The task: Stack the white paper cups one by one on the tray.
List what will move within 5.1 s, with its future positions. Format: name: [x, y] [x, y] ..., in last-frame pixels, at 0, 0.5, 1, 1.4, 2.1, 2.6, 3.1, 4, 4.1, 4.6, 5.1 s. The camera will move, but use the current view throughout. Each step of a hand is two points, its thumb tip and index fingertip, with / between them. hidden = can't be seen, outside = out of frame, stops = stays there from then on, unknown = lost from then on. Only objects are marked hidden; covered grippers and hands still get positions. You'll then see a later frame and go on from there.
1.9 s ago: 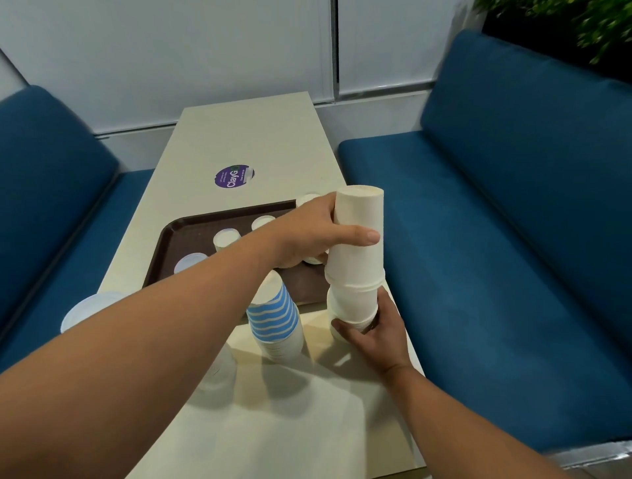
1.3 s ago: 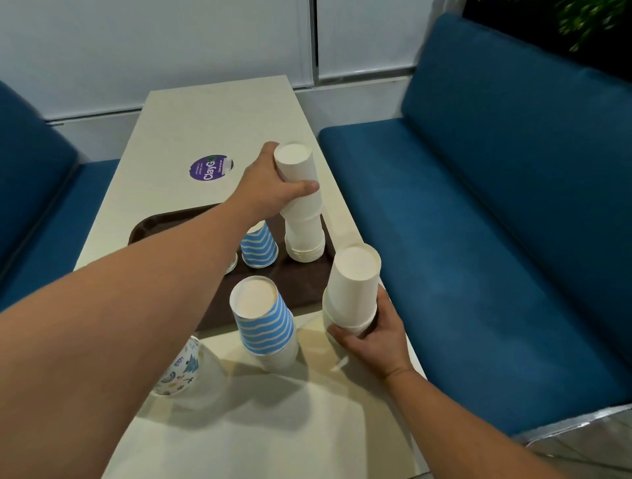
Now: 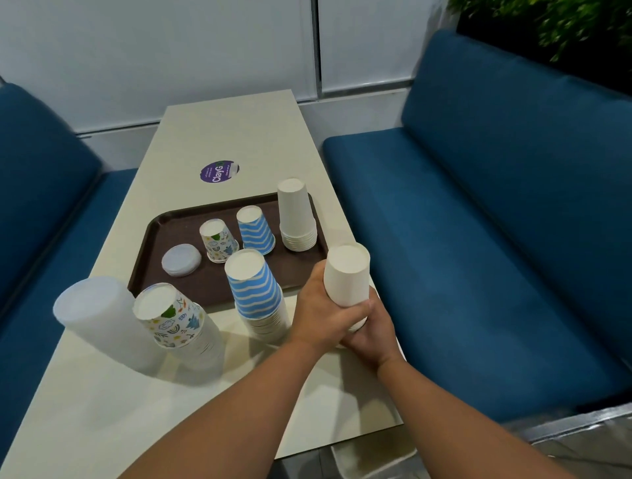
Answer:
white paper cup: [348, 277] [341, 274] [344, 247] [285, 146] [294, 200] [294, 200] [294, 200] [294, 200] hidden hidden hidden
white paper cup: hidden hidden [339, 281] [339, 281] [339, 281] [342, 283] [345, 278] [293, 181] [296, 200] [291, 197] [291, 197]
stack of white paper cups: hidden hidden [347, 323] [338, 315] [337, 315] [342, 316] [348, 315] [336, 316] [336, 316] [349, 315] [343, 318]
left hand: [372, 308]/[347, 273] [368, 294]/[339, 261] [367, 261]/[330, 210] [299, 147]/[269, 109] [337, 179]/[322, 157] [351, 271]/[342, 245] [353, 261]/[336, 244] [300, 162]/[289, 151] [301, 186]/[291, 174] [380, 248]/[329, 199] [366, 287]/[346, 255]
right hand: [326, 326]/[342, 285] [316, 318]/[338, 286] [321, 321]/[341, 283] [319, 317]/[339, 276] [319, 315]/[339, 277] [318, 317]/[336, 281] [319, 312]/[337, 281] [317, 318]/[338, 280] stops

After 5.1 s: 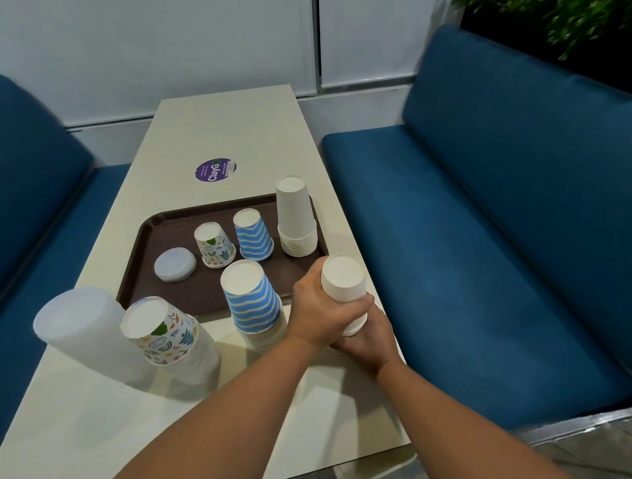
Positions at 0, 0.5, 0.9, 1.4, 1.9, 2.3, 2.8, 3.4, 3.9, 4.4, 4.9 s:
white paper cup: [345, 288] [340, 210] [294, 146] [291, 202] [291, 202] [291, 202] [291, 202] hidden hidden hidden hidden
white paper cup: hidden [340, 300] [340, 300] [340, 300] [339, 291] [340, 288] [315, 133] [295, 195] stops
left hand: [371, 300]/[350, 266] [378, 212]/[338, 179] [319, 143]/[285, 112] [318, 154]/[273, 116] [365, 312]/[336, 260] [372, 299]/[340, 266] [344, 138]/[304, 101] [311, 200]/[278, 162] [378, 282]/[339, 223] [364, 301]/[341, 271] [362, 287]/[335, 246]
right hand: [319, 330]/[337, 292] [321, 336]/[336, 296] [317, 334]/[335, 291] [316, 334]/[335, 288] [319, 331]/[332, 291] [319, 326]/[330, 294] [319, 337]/[334, 300] [316, 335]/[334, 297] [320, 333]/[332, 307] [316, 333]/[332, 298] [314, 323]/[331, 293]

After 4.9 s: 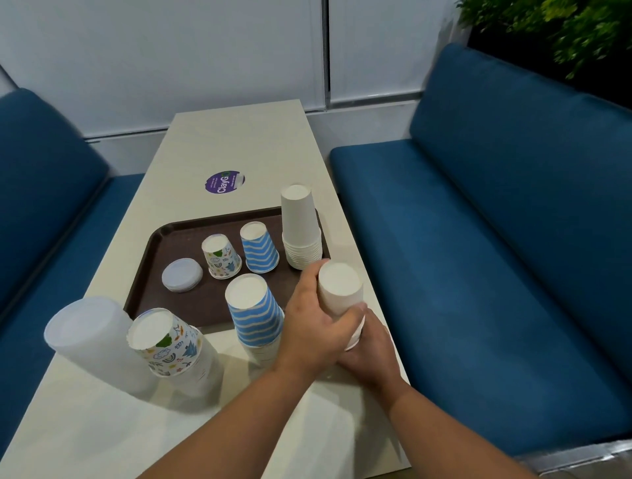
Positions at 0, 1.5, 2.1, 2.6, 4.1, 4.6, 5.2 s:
white paper cup: [342, 295] [296, 212] [296, 212] [296, 212] hidden hidden hidden
white paper cup: hidden [338, 306] [340, 302] [307, 131] [295, 211] stops
white paper cup: hidden hidden hidden [337, 315] [338, 308] [335, 298] [293, 134]
left hand: [364, 305]/[338, 263] [370, 325]/[334, 274] [369, 309]/[340, 283] [337, 125]/[291, 100] [363, 323]/[342, 289] [367, 298]/[335, 275] [318, 133]/[280, 104]
right hand: [316, 338]/[334, 308] [320, 343]/[330, 312] [324, 333]/[332, 318] [316, 354]/[337, 320] [319, 344]/[332, 315] [316, 340]/[334, 311] [317, 349]/[338, 316]

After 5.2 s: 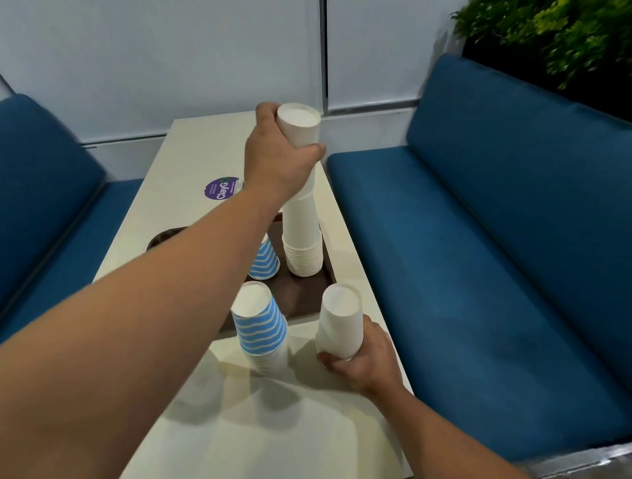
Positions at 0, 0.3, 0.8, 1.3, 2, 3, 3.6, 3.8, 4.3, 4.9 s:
white paper cup: [300, 144] [286, 161] [300, 192] [303, 223] [303, 223] [303, 223] hidden hidden hidden hidden
white paper cup: [340, 321] [340, 321] [340, 321] [340, 321] [346, 307] [299, 194] [301, 213] stops
white paper cup: hidden hidden hidden hidden hidden [338, 312] [338, 312] [337, 311] [341, 307] [299, 166]
left hand: [322, 142]/[284, 113] [307, 164]/[264, 128] [320, 193]/[278, 161] [322, 199]/[290, 168] [364, 279]/[350, 255] [315, 165]/[297, 152] [350, 293]/[352, 262] [347, 283]/[347, 264] [350, 283]/[345, 255] [311, 136]/[301, 122]

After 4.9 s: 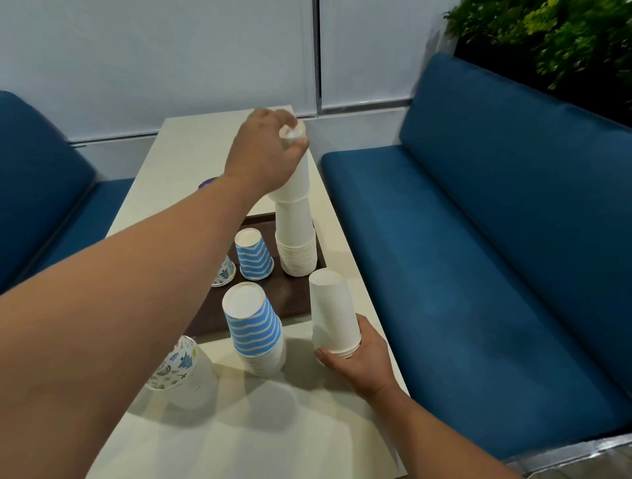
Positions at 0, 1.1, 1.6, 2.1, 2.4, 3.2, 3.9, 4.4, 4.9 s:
white paper cup: [292, 166] [291, 207] [291, 207] [291, 207] [291, 207] hidden hidden hidden hidden
white paper cup: [334, 311] [335, 316] [334, 289] [288, 113] [291, 173] [294, 216] [287, 217] stops
white paper cup: hidden hidden [340, 335] [333, 308] [333, 309] [333, 309] [334, 311] [332, 273] [294, 160]
white paper cup: hidden hidden hidden hidden hidden hidden hidden [339, 327] [333, 308]
left hand: [304, 135]/[294, 121] [341, 294]/[342, 265] [345, 260]/[339, 237] [292, 70]/[281, 58] [302, 141]/[286, 123] [296, 201]/[287, 195] [347, 278]/[343, 261] [346, 246]/[339, 223] [305, 127]/[296, 110]

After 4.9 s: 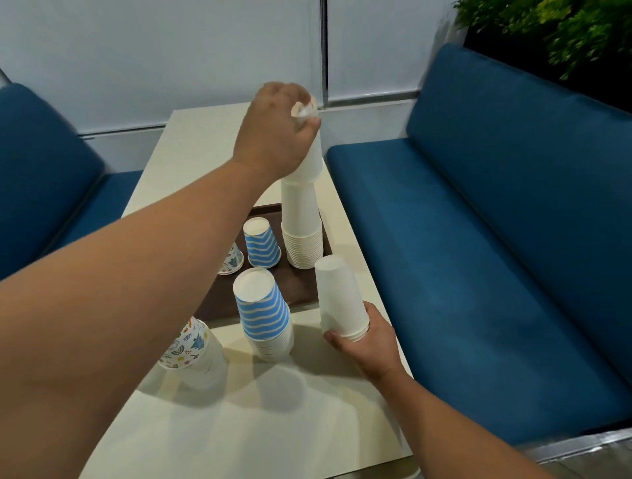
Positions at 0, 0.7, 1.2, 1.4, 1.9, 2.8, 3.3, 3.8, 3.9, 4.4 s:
white paper cup: [304, 146] [296, 180] [296, 180] [296, 180] [296, 180] hidden hidden hidden hidden hidden
white paper cup: [340, 295] [340, 296] [352, 260] [352, 235] [297, 130] [297, 184] [297, 213] [297, 213] hidden hidden
white paper cup: hidden hidden hidden hidden [354, 252] [334, 216] [324, 178] [296, 165] [298, 188] [288, 169]
stack of white paper cups: [351, 334] [350, 335] [369, 301] [365, 281] [368, 293] [354, 259] [346, 242] [355, 238] [354, 239] [348, 207]
left hand: [315, 114]/[306, 97] [364, 214]/[353, 209] [356, 224]/[349, 210] [357, 194]/[346, 183] [311, 100]/[290, 85] [333, 184]/[323, 168] [332, 149]/[313, 140] [310, 150]/[288, 130] [312, 172]/[293, 155] [357, 214]/[333, 155]
right hand: [326, 336]/[346, 307] [326, 336]/[346, 307] [348, 306]/[364, 276] [339, 285]/[360, 257] [342, 293]/[363, 269] [344, 254]/[348, 242] [363, 253]/[356, 247] [370, 263]/[366, 258] [369, 264]/[365, 260] [366, 237]/[356, 231]

